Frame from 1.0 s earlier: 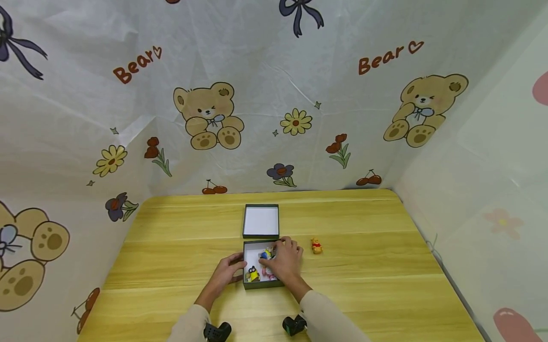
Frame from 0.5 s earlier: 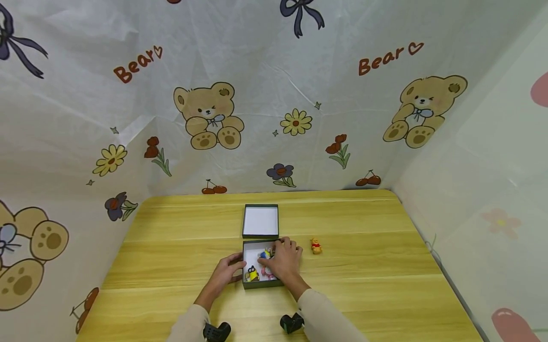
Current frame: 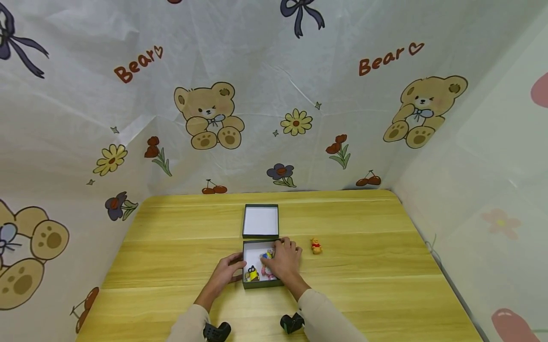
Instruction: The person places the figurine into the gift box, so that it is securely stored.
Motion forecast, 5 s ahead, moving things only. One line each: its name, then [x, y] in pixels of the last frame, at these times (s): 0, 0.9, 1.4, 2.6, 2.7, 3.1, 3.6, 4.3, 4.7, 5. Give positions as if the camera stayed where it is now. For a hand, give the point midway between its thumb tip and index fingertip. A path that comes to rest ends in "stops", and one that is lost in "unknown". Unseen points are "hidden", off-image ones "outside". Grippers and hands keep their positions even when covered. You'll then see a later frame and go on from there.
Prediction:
yellow bear figurine in red shirt: [316, 246] [316, 246] [316, 246] [317, 246] [318, 246] [317, 245] [316, 245] [308, 246] [295, 245] [286, 246]
right hand: [270, 254] [287, 242] [313, 238] [319, 246] [319, 245] [319, 246] [318, 246] [310, 247] [296, 247] [286, 247]

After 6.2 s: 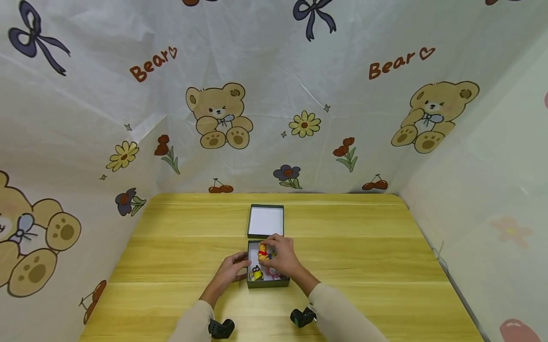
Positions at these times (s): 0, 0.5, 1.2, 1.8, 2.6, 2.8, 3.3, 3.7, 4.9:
left hand: [253, 258] [253, 258] [253, 258] [253, 259] [253, 259] [253, 259] [253, 258] [253, 258] [239, 234]
right hand: [263, 255] [257, 257] [255, 257] [255, 258] [255, 257] [254, 256] [257, 254] [263, 251] [295, 226]

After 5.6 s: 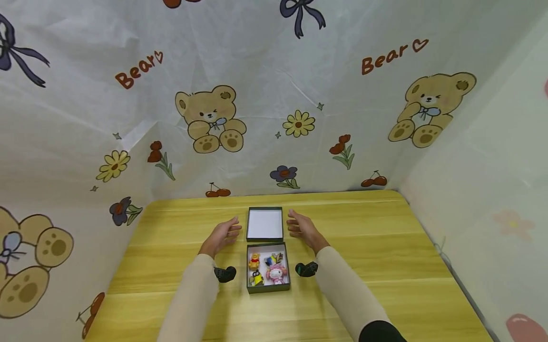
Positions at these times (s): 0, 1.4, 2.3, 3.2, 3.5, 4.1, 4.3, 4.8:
left hand: [241, 222] [249, 215] [254, 216] [257, 219] [256, 221] [253, 220] [254, 221] [254, 230]
right hand: [292, 213] [288, 214] [293, 211] [296, 211] [295, 214] [295, 220] [293, 221] [289, 227]

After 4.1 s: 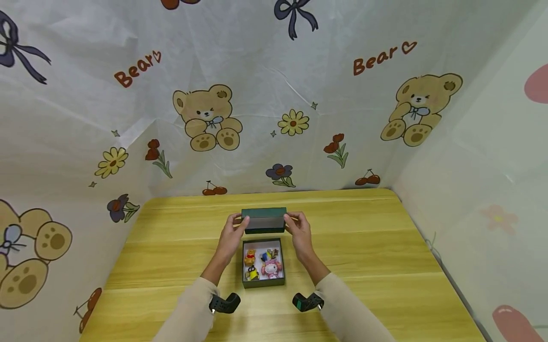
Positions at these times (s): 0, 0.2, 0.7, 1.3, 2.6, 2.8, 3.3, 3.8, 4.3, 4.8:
green gift box lid with white lining: [264, 220] [264, 223] [262, 228] [261, 234] [262, 246] [262, 249] [261, 255] [262, 257] stops
left hand: [248, 216] [249, 217] [250, 226] [249, 233] [254, 259] [255, 262] [256, 269] [258, 275] [259, 277] [257, 273]
right hand: [289, 216] [287, 217] [284, 222] [283, 230] [282, 255] [283, 259] [282, 266] [281, 271] stops

